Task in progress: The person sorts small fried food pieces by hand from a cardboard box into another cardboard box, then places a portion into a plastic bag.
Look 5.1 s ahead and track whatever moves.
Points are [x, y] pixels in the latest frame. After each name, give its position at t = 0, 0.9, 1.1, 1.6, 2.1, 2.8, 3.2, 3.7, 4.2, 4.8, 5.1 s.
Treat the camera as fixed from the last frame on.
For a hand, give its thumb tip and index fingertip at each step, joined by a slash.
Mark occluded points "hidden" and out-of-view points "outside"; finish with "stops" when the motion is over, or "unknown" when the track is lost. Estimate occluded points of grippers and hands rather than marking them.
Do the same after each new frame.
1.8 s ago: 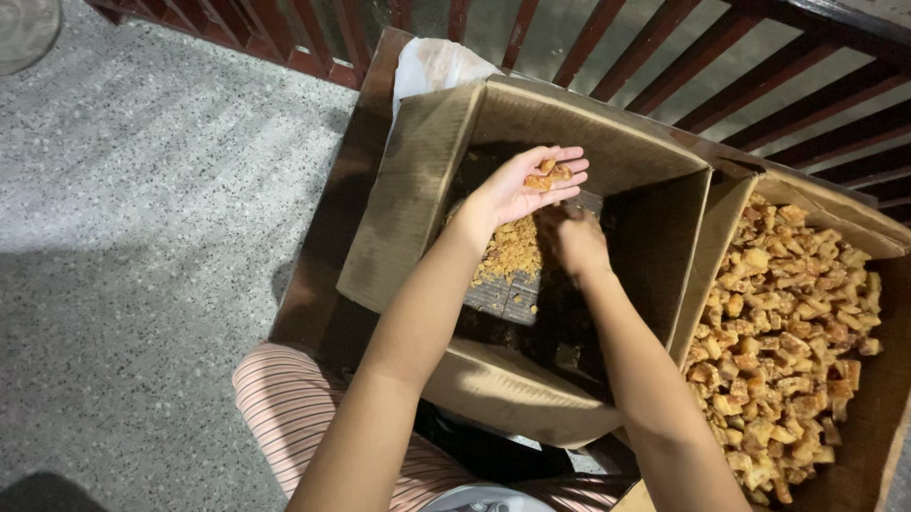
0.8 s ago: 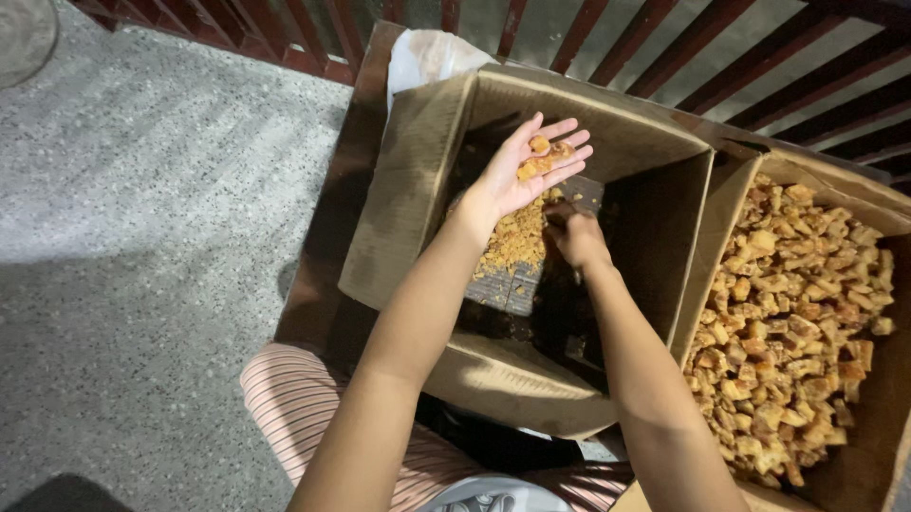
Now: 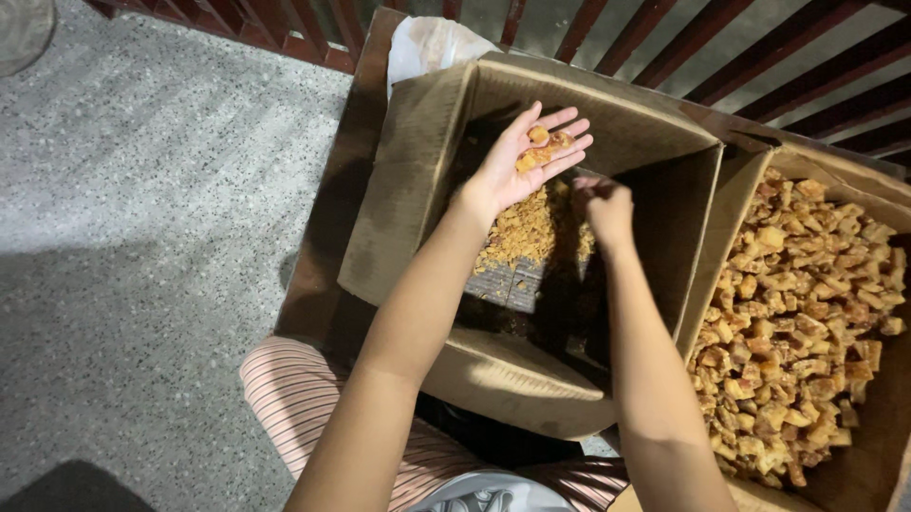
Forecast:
handful of fried food pieces: [542, 148] [541, 145] [541, 144] [540, 144] [539, 141] [536, 137] [560, 161] [558, 154] [557, 146] [580, 164] [592, 172]
scoop of small fried crumbs: hidden hidden hidden hidden [583, 202] [593, 208] [600, 197] [614, 192] [625, 187] [626, 195] [627, 198]
right hand: [583, 185]/[582, 181] [561, 188]/[550, 179] [578, 190]/[566, 181] [541, 233]/[574, 187] [567, 214]/[577, 198] [628, 204]/[587, 175] [648, 185]/[600, 166] [657, 179]/[610, 158] [649, 201]/[644, 154] stops

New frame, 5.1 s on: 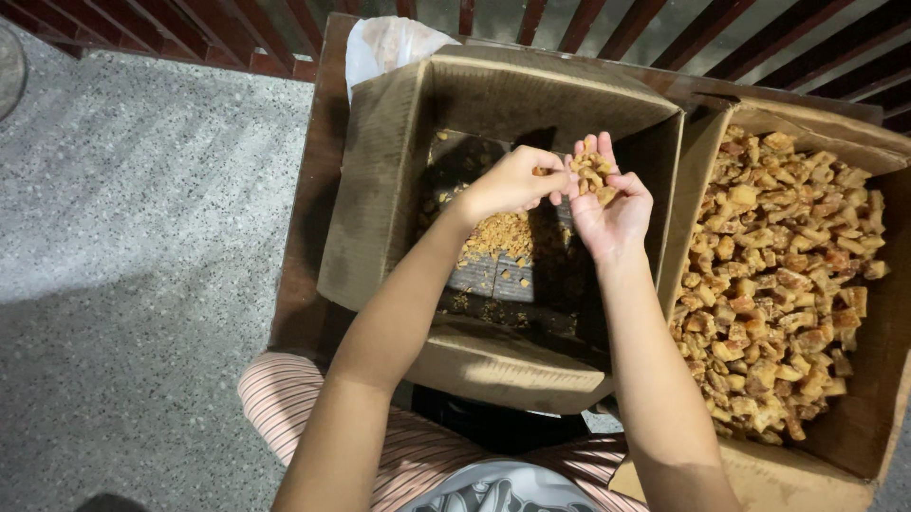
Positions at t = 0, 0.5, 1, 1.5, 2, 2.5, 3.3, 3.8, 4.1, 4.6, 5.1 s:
handful of fried food pieces: [547, 150] [568, 162] hidden hidden hidden hidden hidden hidden hidden hidden hidden
small handful of fried food bits: hidden hidden hidden hidden hidden hidden [500, 114] [502, 115] [501, 136] [492, 128] [457, 112]
left hand: [571, 180]/[566, 191] [588, 148]/[605, 142] [812, 306]/[808, 271] [478, 194]/[479, 167] [488, 173]/[488, 165] [552, 123]/[549, 144] [492, 70]/[527, 62] [506, 71]/[553, 57] [504, 73]/[547, 57] [488, 62]/[530, 43] [452, 40]/[497, 20]
right hand: [614, 176]/[604, 131] [587, 165]/[578, 161] [583, 170]/[573, 163] [616, 170]/[612, 161] [635, 163]/[633, 152] [575, 199]/[578, 191] [543, 240]/[556, 221] [570, 91]/[564, 100] [499, 199]/[484, 169] [518, 200]/[502, 184] [495, 231]/[478, 215]

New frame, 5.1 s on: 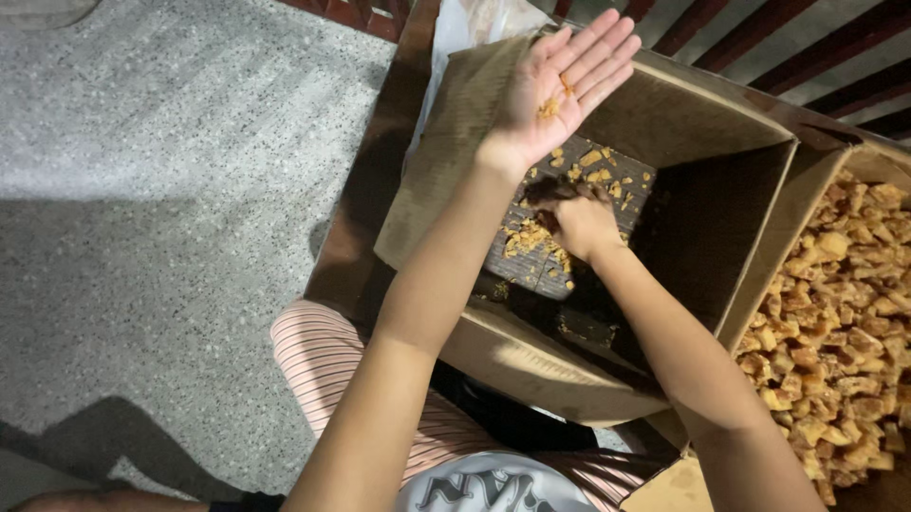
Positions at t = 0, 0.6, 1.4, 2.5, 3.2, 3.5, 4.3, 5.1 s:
small handful of fried food bits: [552, 104] [558, 109] [594, 129] [575, 108] stops
left hand: [568, 26]/[619, 12] [571, 39]/[619, 27] [612, 78]/[657, 93] [598, 65]/[645, 56] [594, 64]/[638, 54] stops
right hand: [551, 232]/[536, 213] [550, 202]/[548, 190] [696, 121]/[690, 120] [657, 178]/[632, 167] [613, 206]/[607, 195] [561, 205]/[549, 187] [628, 155]/[608, 162] [593, 213]/[585, 198]

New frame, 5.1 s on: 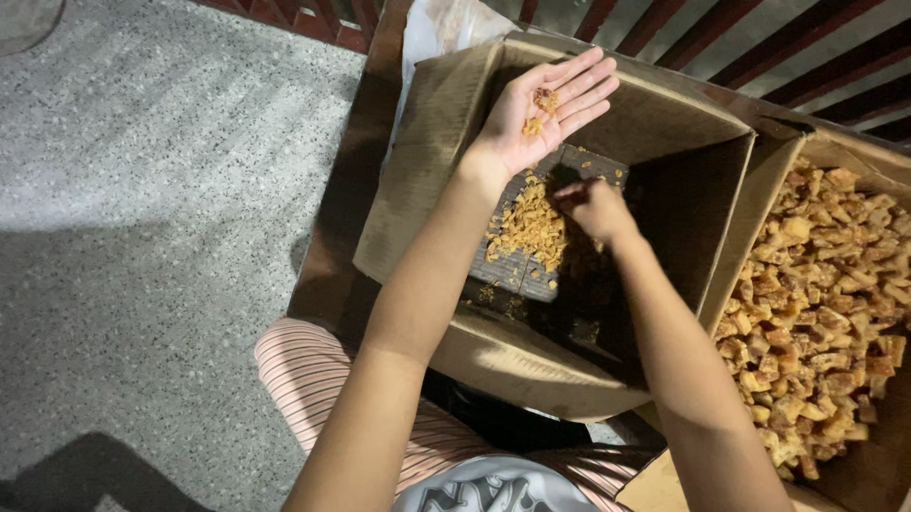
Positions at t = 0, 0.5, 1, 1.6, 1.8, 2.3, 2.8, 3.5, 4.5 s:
small handful of fried food bits: [541, 110] [541, 113] [557, 126] [552, 124] [554, 128] [566, 143] stops
left hand: [555, 67]/[599, 54] [554, 70]/[598, 57] [578, 93]/[615, 92] [571, 89]/[611, 85] [573, 93]/[613, 89] [590, 111]/[625, 119] [587, 110]/[624, 119] [585, 117]/[621, 123] [587, 101]/[628, 114]
right hand: [571, 211]/[561, 197] [561, 189]/[565, 186] [635, 119]/[638, 104] [562, 228]/[561, 215] [580, 219]/[572, 202] [625, 159]/[632, 147] [573, 217]/[566, 207] [597, 218]/[593, 199] [573, 213]/[570, 208]

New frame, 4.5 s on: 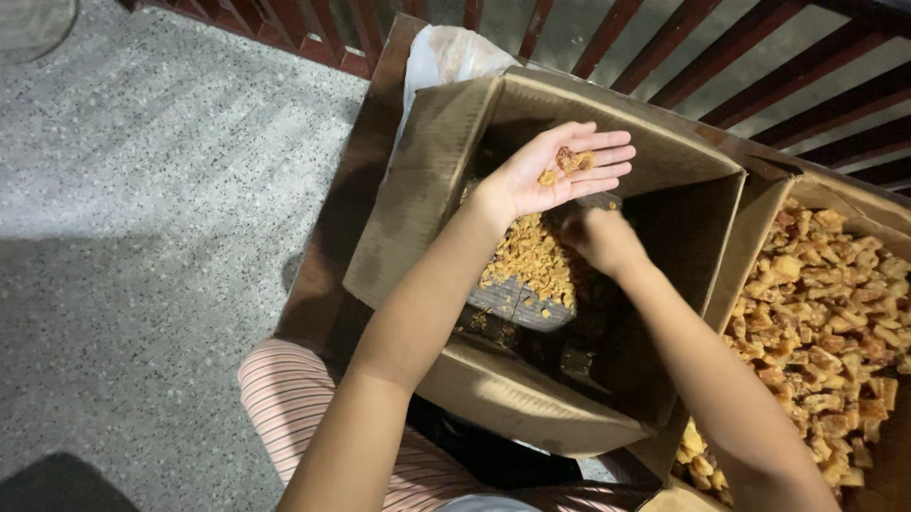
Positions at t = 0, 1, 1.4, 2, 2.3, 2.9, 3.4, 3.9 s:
small handful of fried food bits: [567, 164] [603, 216] hidden hidden hidden hidden hidden hidden
left hand: [586, 126]/[626, 141] [584, 129]/[617, 114] [603, 166]/[610, 162] [545, 230]/[560, 232] [550, 209]/[557, 209] [530, 210]/[550, 212] [514, 244]/[514, 239] [444, 32]/[432, 5]
right hand: [570, 234]/[567, 229] [634, 197]/[628, 171] [899, 313]/[877, 325] [721, 302]/[719, 287] [708, 292]/[707, 280] [614, 208]/[608, 196] [603, 233]/[606, 215] [616, 234]/[609, 207]

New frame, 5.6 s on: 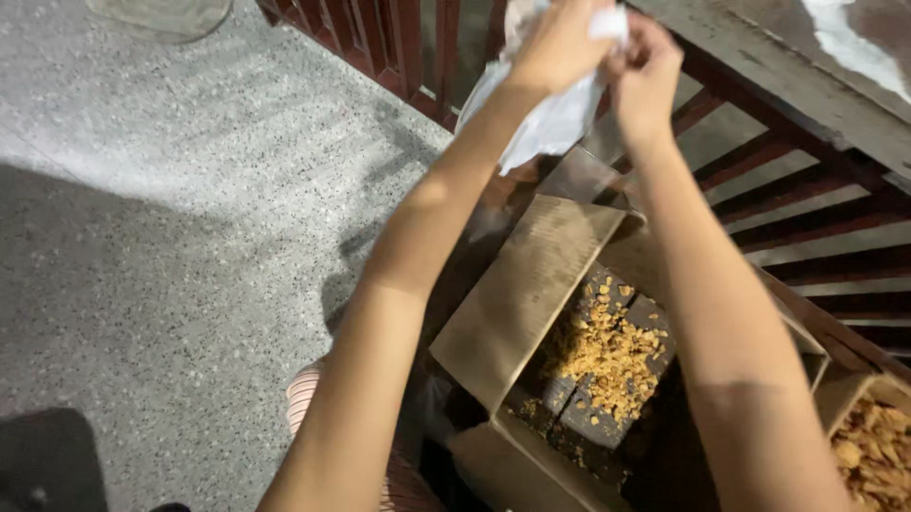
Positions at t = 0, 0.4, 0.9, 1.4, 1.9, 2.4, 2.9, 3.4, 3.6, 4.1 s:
white plastic bag: [541, 92] [794, 439] outside [623, 486] [673, 470] [661, 457] [674, 457] [657, 427] [738, 425] [652, 401]
right hand: [608, 54]/[611, 39] outside [729, 508]/[729, 491] [656, 476]/[668, 472] [746, 476]/[719, 450] [751, 477]/[723, 455] [801, 505]/[759, 486] [764, 464]/[732, 461] [829, 462]/[805, 470] [699, 425]/[679, 440]

